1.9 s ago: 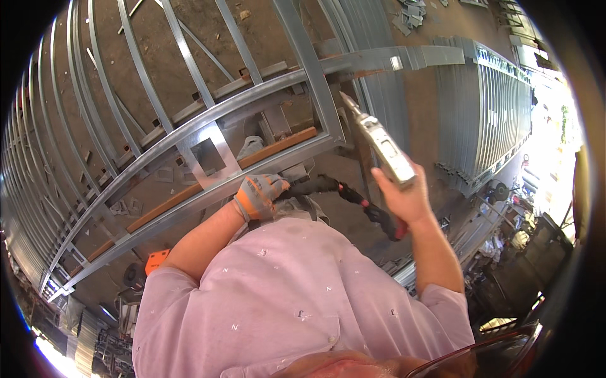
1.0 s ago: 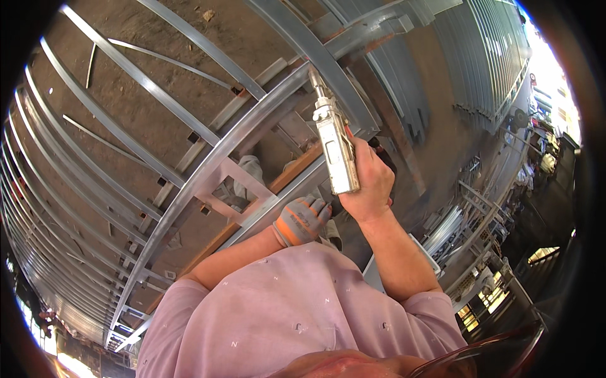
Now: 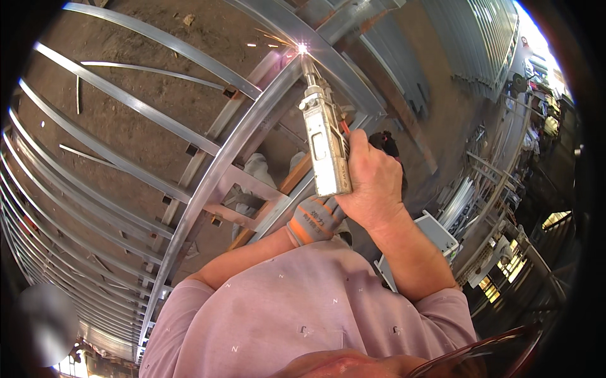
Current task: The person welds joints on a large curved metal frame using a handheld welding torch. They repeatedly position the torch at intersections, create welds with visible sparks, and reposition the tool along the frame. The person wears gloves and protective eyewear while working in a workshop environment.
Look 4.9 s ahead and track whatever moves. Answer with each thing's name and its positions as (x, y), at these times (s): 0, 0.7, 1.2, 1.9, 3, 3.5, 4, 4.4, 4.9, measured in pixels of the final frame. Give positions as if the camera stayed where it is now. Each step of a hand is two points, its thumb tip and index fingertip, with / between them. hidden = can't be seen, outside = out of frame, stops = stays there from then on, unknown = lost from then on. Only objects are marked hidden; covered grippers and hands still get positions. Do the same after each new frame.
silver handheld welding torch: (325, 140) (329, 142) (332, 146) (338, 151) (343, 159) (343, 159) (339, 144) (341, 144) (344, 144)
black and red torch cable: (386, 144) (389, 145) (387, 145) (388, 147) (383, 143) (381, 138) (389, 134) (394, 134) (395, 132)
left hand: (335, 219)/(346, 205) (335, 224)/(343, 211) (334, 223)/(340, 213) (332, 225)/(342, 211) (333, 228)/(337, 220) (331, 226)/(338, 213) stops
right hand: (324, 167)/(352, 150) (327, 163)/(355, 153) (333, 164)/(358, 155) (338, 166)/(362, 159) (343, 172)/(363, 165) (342, 176)/(359, 154) (343, 154)/(360, 142) (344, 152)/(365, 141) (349, 152)/(367, 139)

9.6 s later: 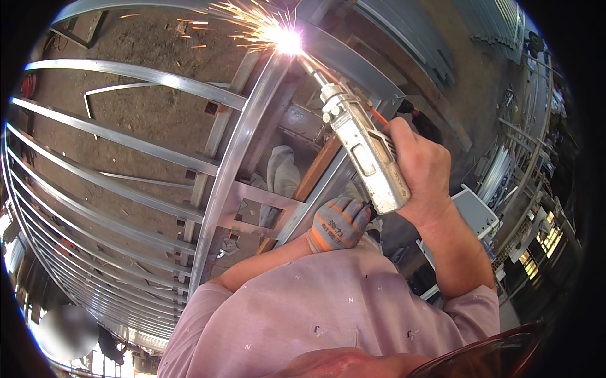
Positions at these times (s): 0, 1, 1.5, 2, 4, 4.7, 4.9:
silver handheld welding torch: (363, 147) (368, 151) (368, 152) (378, 163) (371, 143) (377, 145) (378, 147)
right hand: (363, 155)/(389, 140) (369, 158)/(395, 146) (370, 161)/(395, 148) (377, 177)/(396, 158) (367, 152)/(395, 130) (377, 150)/(398, 131) (379, 152)/(401, 134)

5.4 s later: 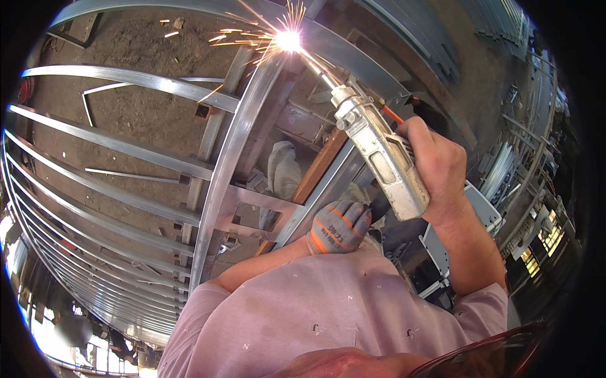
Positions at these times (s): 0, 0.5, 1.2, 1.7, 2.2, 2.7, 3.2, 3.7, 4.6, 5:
silver handheld welding torch: (379, 151) (381, 152) (390, 161) (377, 147) (379, 145) stops
right hand: (380, 157)/(406, 139) (383, 157)/(407, 140) (390, 166)/(410, 146) (379, 154)/(402, 135) (382, 149)/(407, 130) (382, 148)/(404, 128) (383, 146)/(405, 128) stops

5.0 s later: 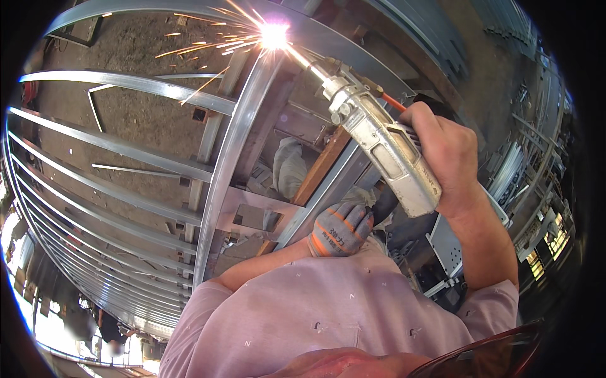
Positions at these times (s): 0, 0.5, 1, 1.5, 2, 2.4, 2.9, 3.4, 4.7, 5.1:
silver handheld welding torch: (382, 146) (382, 147) (391, 160) (502, 161) (517, 128) (499, 102) (457, 104) (413, 103) (396, 105) (401, 105)
black and red torch cable: (434, 107) (434, 107) (436, 111) (411, 152) (419, 138) (460, 146) (437, 145) (402, 166) stops
left hand: (364, 217)/(364, 221) (365, 218)/(365, 220) (365, 216)/(361, 223) (364, 209)/(361, 203) (346, 212)/(336, 184) (306, 1)/outside outside outside outside outside
right hand: (387, 147)/(409, 127) (386, 148)/(410, 129) (396, 161)/(413, 138) (482, 177)/(489, 149) (512, 154)/(502, 123) (500, 130)/(491, 113) (452, 141)/(462, 112) (402, 139)/(420, 100) (394, 128)/(421, 102) (401, 126)/(429, 105)

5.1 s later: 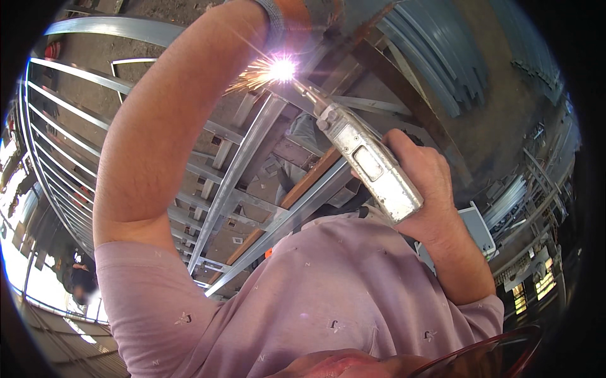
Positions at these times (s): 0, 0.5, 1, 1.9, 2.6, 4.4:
silver handheld welding torch: (365, 158) (370, 162) (375, 166) (379, 169) (367, 123) hidden
black and red torch cable: (350, 203) (353, 203) (354, 204) (358, 205) (373, 199) (460, 306)
left hand: (309, 31)/(319, 26) (312, 33)/(324, 27) (315, 34)/(327, 26) (323, 36)/(337, 25) (223, 221)/(218, 215) (344, 351)/(338, 336)
right hand: (360, 174)/(389, 161) (366, 176)/(393, 164) (372, 179)/(396, 166) (378, 183)/(403, 173) (372, 154)/(388, 134) unknown

